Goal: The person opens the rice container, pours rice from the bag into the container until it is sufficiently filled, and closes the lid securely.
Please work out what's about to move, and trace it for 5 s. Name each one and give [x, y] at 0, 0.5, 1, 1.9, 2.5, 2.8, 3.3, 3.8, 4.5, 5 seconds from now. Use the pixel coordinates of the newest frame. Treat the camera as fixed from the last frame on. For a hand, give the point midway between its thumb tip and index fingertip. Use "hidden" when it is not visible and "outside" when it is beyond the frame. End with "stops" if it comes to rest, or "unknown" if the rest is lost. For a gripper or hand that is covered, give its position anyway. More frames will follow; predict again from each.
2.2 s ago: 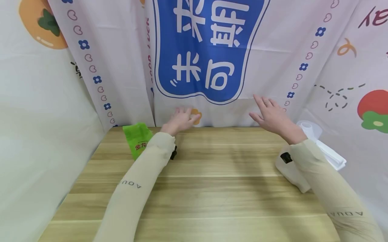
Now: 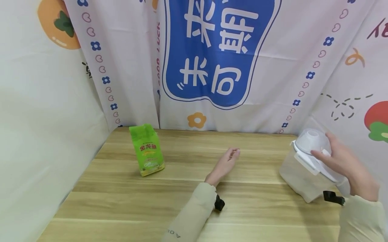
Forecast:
translucent rice container with white lid: [309, 167] [310, 167] [306, 165] [284, 161] [266, 158] [258, 156] [244, 155] [229, 155] [219, 157] [218, 157]
left hand: [234, 149] [244, 156] [249, 147] [253, 146] [247, 143] [241, 143] [226, 144] [214, 148] [203, 151] [201, 152]
right hand: [311, 139] [312, 153] [313, 155] [291, 147] [270, 141] [263, 139] [247, 141] [231, 142] [219, 146] [217, 146]

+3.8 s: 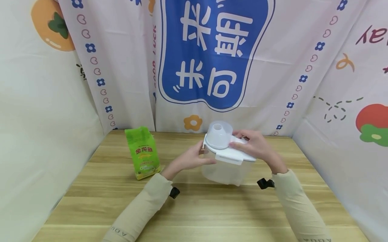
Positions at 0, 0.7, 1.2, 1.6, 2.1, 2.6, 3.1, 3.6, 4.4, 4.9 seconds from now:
translucent rice container with white lid: [226, 157] [216, 159] stops
left hand: [210, 150] [199, 153] [197, 154] [195, 154] [192, 150] [190, 140] [196, 140] [201, 137] stops
right hand: [227, 144] [216, 148] [214, 148] [215, 147] [218, 148] [219, 152] [216, 162] stops

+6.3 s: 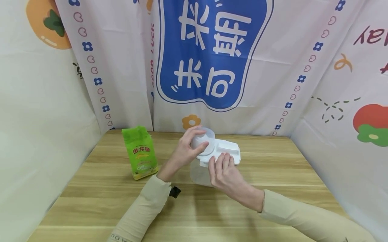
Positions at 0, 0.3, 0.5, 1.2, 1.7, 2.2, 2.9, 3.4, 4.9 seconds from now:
right hand: [209, 161] [208, 163] [207, 163] [209, 163] [208, 161] [207, 162] [209, 162] [210, 164] [220, 152]

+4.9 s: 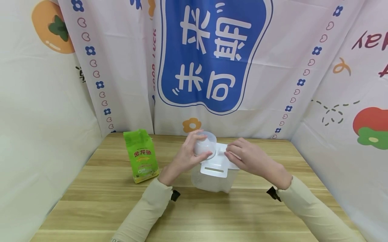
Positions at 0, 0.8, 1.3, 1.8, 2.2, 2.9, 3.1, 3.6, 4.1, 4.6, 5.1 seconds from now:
translucent rice container with white lid: [213, 164] [211, 164] [208, 162] [205, 159] stops
left hand: [203, 145] [198, 143] [193, 139] [191, 138] stops

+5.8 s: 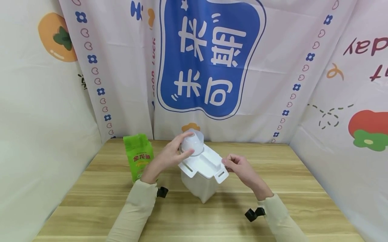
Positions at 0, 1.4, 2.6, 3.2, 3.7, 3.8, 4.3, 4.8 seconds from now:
right hand: [219, 164] [208, 167] [208, 151] [209, 156] stops

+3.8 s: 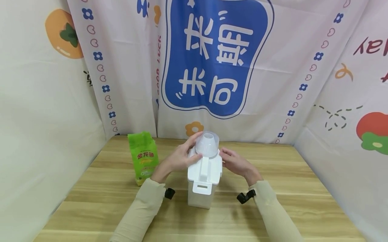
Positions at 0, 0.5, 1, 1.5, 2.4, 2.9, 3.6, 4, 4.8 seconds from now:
left hand: [197, 144] [198, 143] [197, 143] [197, 143] [197, 143] [196, 143] [198, 145] [198, 153] [200, 169]
right hand: [213, 155] [213, 155] [212, 155] [212, 155] [212, 156] [211, 156] [210, 147] [206, 142] [207, 143]

